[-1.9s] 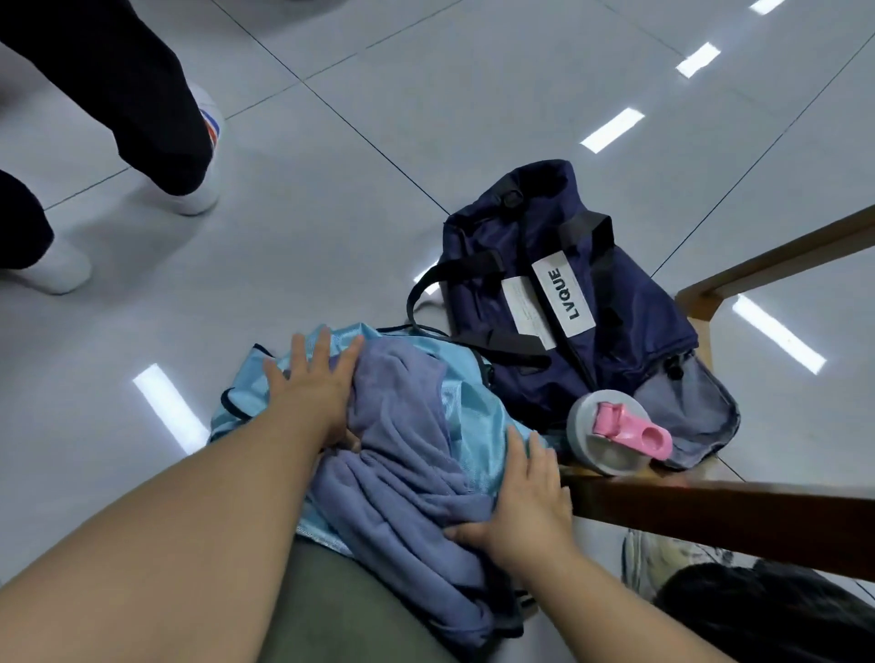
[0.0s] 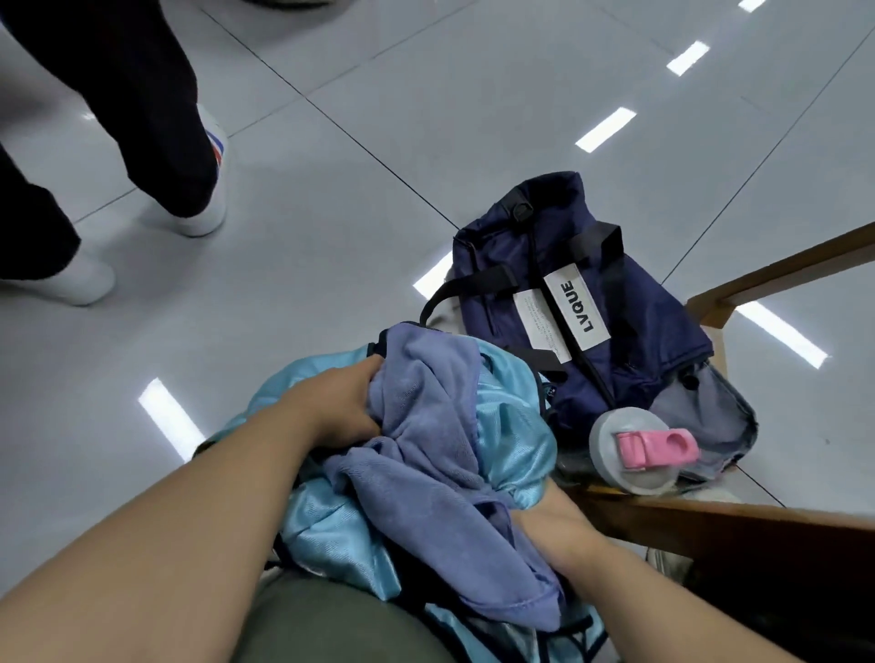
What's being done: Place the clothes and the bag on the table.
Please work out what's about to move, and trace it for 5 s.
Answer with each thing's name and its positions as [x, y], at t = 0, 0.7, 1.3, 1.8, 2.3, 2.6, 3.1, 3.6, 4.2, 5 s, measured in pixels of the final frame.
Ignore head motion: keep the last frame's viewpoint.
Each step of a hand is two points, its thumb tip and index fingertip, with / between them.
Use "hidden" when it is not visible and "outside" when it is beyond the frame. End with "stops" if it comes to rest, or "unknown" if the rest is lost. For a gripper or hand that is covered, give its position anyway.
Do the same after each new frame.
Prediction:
right hand: [477, 469]/[469, 466] outside unknown

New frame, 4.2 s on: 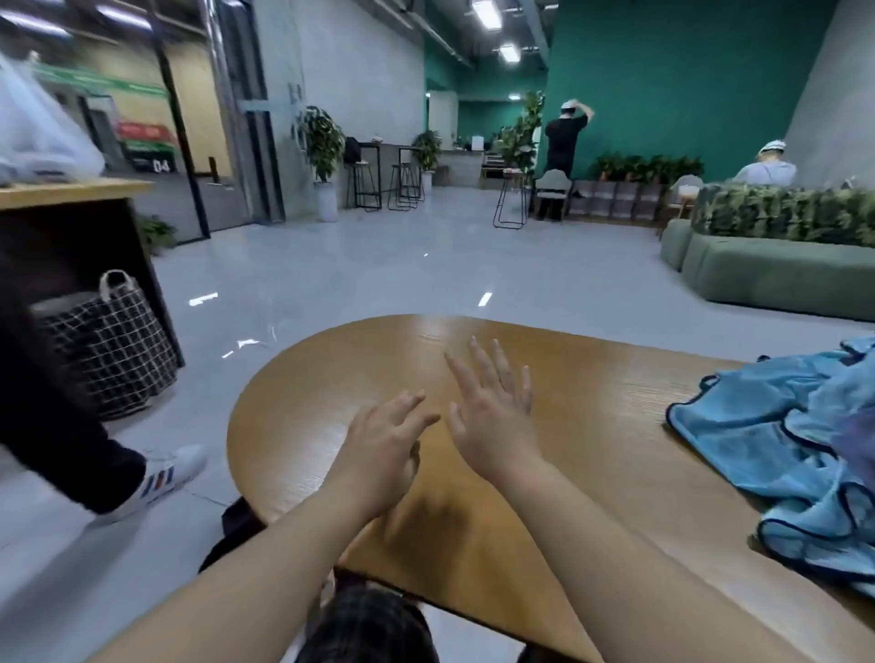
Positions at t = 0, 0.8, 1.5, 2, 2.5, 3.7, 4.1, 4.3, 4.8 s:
navy duffel bag: [239, 533] [239, 533] [239, 533] [239, 533] [239, 533] [196, 546] [136, 541] [94, 534] outside
gray shaker bottle with pink cap: [274, 603] [274, 603] [274, 603] [274, 603] [277, 597] [275, 598] [220, 610] [194, 600] [66, 572]
left hand: [401, 469]/[433, 430] [148, 554]/[146, 503] [179, 597]/[179, 563] [241, 603]/[240, 575] [268, 610]/[253, 558] [251, 627]/[255, 618] [187, 614]/[209, 587] [151, 601]/[175, 584] outside/[22, 523]
right hand: [456, 398]/[448, 341] [131, 500]/[148, 443] [221, 552]/[233, 516] [263, 580]/[282, 538] [279, 609]/[299, 564] [276, 617]/[296, 579] [216, 630]/[248, 584] [194, 620]/[228, 568] [53, 603]/[112, 526]

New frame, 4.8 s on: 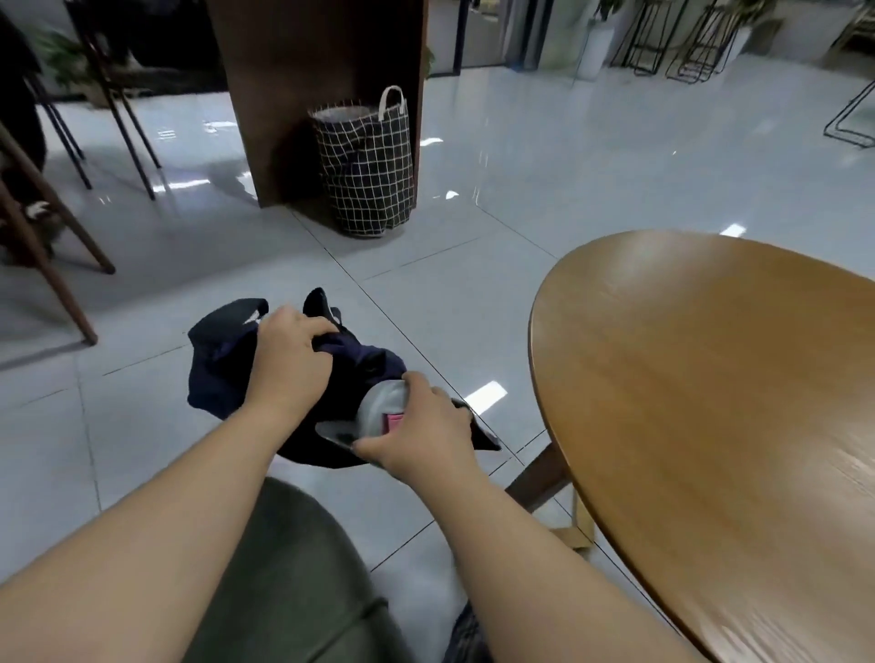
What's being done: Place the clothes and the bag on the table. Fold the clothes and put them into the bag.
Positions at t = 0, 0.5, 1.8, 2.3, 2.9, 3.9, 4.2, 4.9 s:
navy duffel bag: [308, 383] [265, 64] outside [854, 365] [834, 364] [834, 364] [834, 364] [832, 388]
gray shaker bottle with pink cap: [372, 421] [531, 199] outside outside outside outside outside outside
left hand: [309, 354]/[334, 336] [334, 22]/outside outside outside outside outside outside outside
right hand: [352, 438]/[400, 378] [429, 237]/[554, 110] outside outside outside outside outside outside

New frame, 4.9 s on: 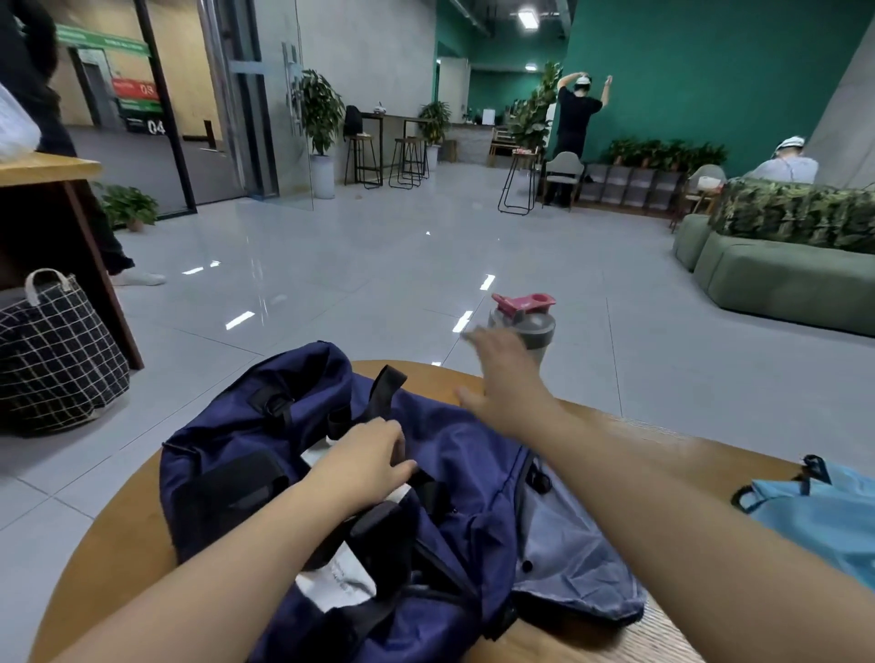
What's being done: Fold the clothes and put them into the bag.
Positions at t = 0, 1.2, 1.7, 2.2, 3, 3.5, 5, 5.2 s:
navy duffel bag: [355, 506] [341, 564] [346, 556] [378, 555] [384, 587] [375, 621] [348, 621] [350, 616]
left hand: [417, 458]/[399, 459] [459, 539]/[386, 573] [486, 561]/[468, 570] [508, 421]/[497, 427] [565, 485]/[554, 438] [560, 533]/[505, 528] [304, 610]/[288, 600] [224, 579]/[201, 530]
right hand: [456, 383]/[461, 330] [445, 457]/[462, 464] [607, 613]/[655, 573] [615, 618]/[652, 627] [620, 562]/[616, 575] [604, 510]/[542, 539] [514, 434]/[515, 451] [521, 554]/[523, 539]

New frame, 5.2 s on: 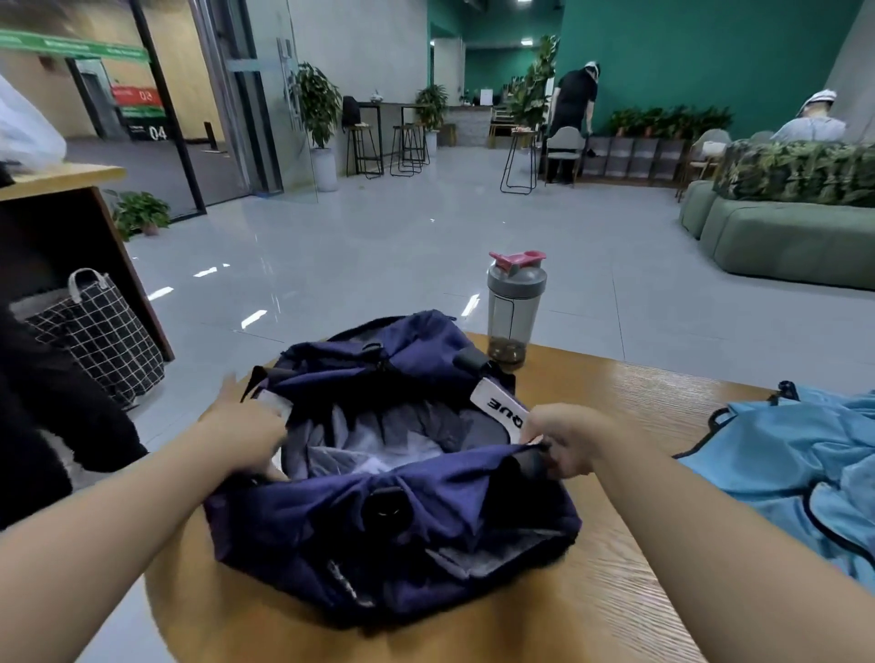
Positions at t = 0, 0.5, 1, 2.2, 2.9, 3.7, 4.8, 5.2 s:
purple-blue towel: outside outside outside outside [523, 353] [506, 366] stops
navy duffel bag: [390, 465] [349, 461] [318, 432] stops
light blue sports bib with black trim: hidden hidden hidden hidden hidden outside outside [706, 515]
left hand: [287, 479]/[264, 448] [408, 413]/[396, 396] [537, 415]/[530, 399] [742, 488]/[796, 448] [579, 404]/[572, 381] outside/[840, 492] [801, 438]/[872, 434] [646, 327]/[677, 310]
right hand: [521, 452]/[522, 441] [467, 422]/[460, 443] [605, 400]/[595, 392] outside outside [874, 481]/[874, 482] [850, 559]/outside [793, 544]/[803, 534]

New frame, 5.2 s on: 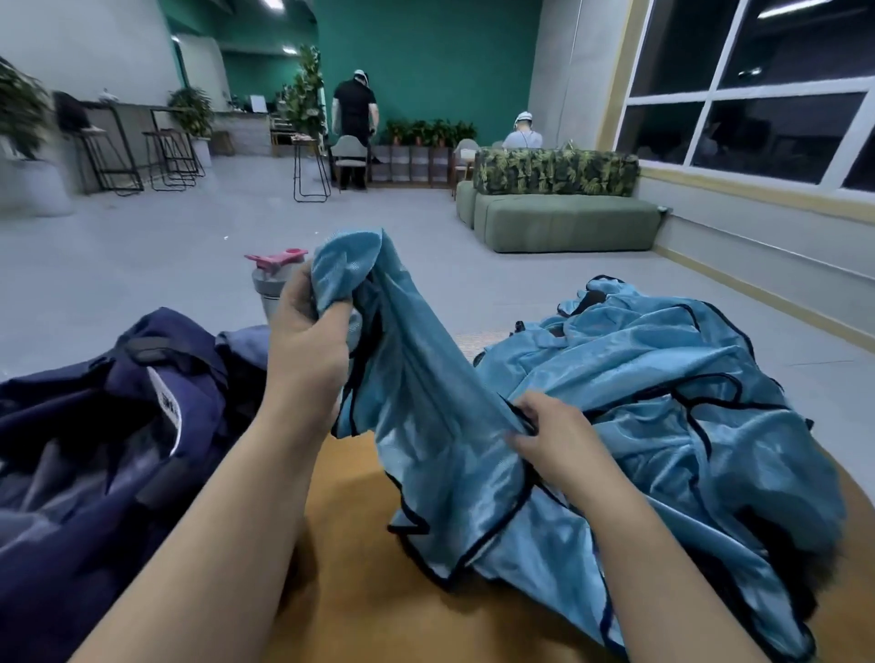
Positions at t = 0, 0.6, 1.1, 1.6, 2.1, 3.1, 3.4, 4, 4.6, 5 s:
light blue sports bib with black trim: [431, 431] [377, 432] [374, 435] [389, 416] [356, 415] [349, 575] [333, 581] [357, 566] [362, 540] [373, 558]
left hand: [348, 292]/[355, 271] [266, 320]/[288, 313] [315, 379]/[326, 342] [266, 343]/[271, 329] [225, 357]/[187, 244] [353, 583]/[365, 532] [289, 506]/[280, 405] [346, 489]/[322, 351] [361, 543]/[347, 475] [373, 464]/[313, 444]
right hand: [500, 430]/[503, 421] [466, 381]/[485, 333] [428, 383]/[416, 375] [503, 342]/[499, 337] [402, 343]/[470, 243] [378, 488]/[384, 489] [320, 492]/[337, 521] [339, 545]/[332, 480] [387, 477]/[350, 440] [387, 501]/[387, 415]

